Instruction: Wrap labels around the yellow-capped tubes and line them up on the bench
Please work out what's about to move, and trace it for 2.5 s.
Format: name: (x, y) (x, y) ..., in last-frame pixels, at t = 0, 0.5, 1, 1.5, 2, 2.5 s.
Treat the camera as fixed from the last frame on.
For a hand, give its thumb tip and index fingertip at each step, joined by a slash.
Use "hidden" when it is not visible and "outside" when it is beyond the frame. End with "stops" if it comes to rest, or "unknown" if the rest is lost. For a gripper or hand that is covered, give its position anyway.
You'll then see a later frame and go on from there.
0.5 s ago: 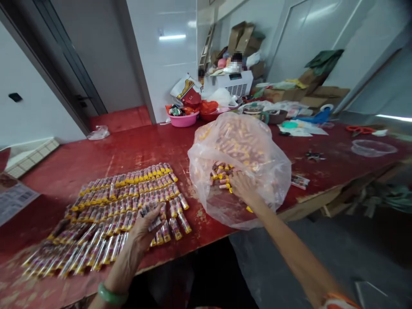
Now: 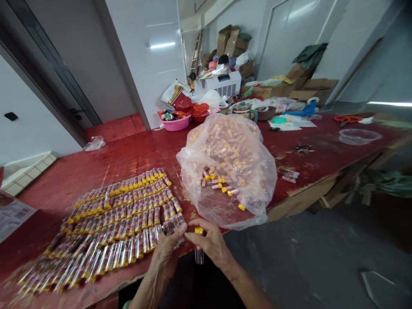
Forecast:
stack of printed label sleeves: (173, 227) (189, 229) (194, 226) (181, 231) (173, 235) (173, 239)
yellow-capped tube: (199, 245) (220, 246) (229, 242) (206, 239) (187, 234) (185, 234)
left hand: (187, 223)/(181, 223) (204, 224)/(197, 223) (205, 219)/(200, 222) (190, 223)/(189, 226) (182, 227)/(183, 229) (187, 239)/(189, 239)
right hand: (187, 231)/(187, 232) (213, 228)/(211, 234) (232, 244)/(231, 236) (206, 246)/(210, 238) (191, 251)/(191, 231) (198, 242)/(194, 245)

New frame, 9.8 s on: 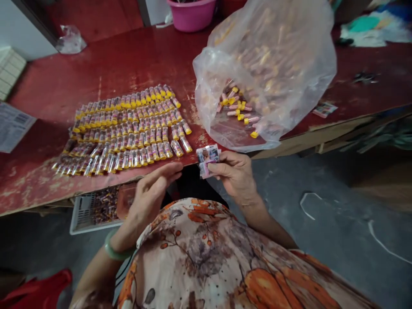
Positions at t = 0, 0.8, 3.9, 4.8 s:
stack of printed label sleeves: (209, 160) (180, 159) (199, 148) (175, 156)
yellow-capped tube: hidden hidden (232, 163) (199, 169)
left hand: (166, 179)/(175, 167) (192, 158)/(190, 157) (211, 141)/(207, 145) (185, 152)/(186, 155)
right hand: (207, 164)/(211, 165) (230, 112)/(232, 108) (231, 166)/(229, 151) (194, 169)/(194, 160)

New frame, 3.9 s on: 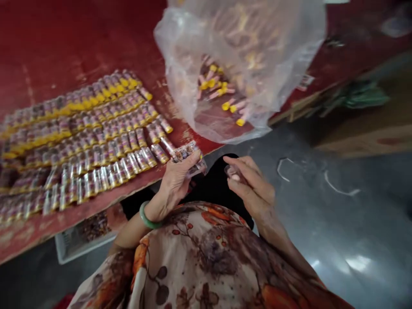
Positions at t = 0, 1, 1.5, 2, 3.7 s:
stack of printed label sleeves: (189, 158) (159, 175) (120, 194) (115, 219) (114, 237)
yellow-capped tube: (232, 173) (194, 187) hidden hidden hidden
left hand: (203, 150)/(197, 151) (172, 171)/(173, 169) (131, 204)/(131, 179) (115, 229)/(127, 197) (119, 235)/(128, 217)
right hand: (231, 177)/(226, 158) (187, 186)/(185, 177) unknown

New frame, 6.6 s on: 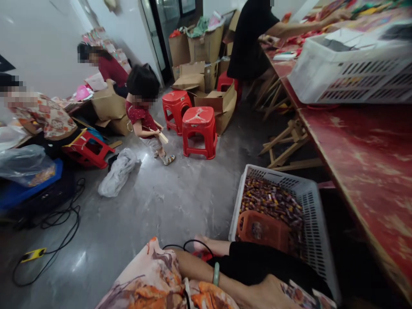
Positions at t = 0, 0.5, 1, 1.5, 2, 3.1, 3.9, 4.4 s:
stack of printed label sleeves: (316, 300) outside (327, 287) outside outside outside outside outside

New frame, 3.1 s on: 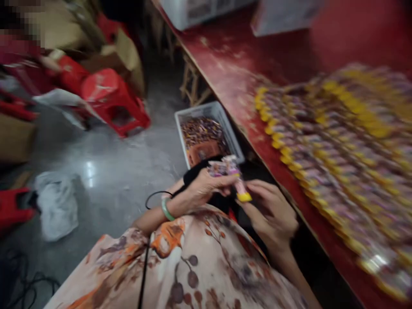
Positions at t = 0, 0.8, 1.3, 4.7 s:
stack of printed label sleeves: (219, 168) (243, 180) (244, 183) (226, 183)
yellow-capped tube: (239, 184) (264, 184) (264, 186) (254, 219)
left hand: (241, 180)/(239, 183) (268, 194)/(264, 194) (268, 197)/(261, 198) (246, 185)/(241, 185)
right hand: (246, 200)/(248, 189) (269, 203)/(269, 199) (271, 207)/(270, 201) (261, 201)/(259, 196)

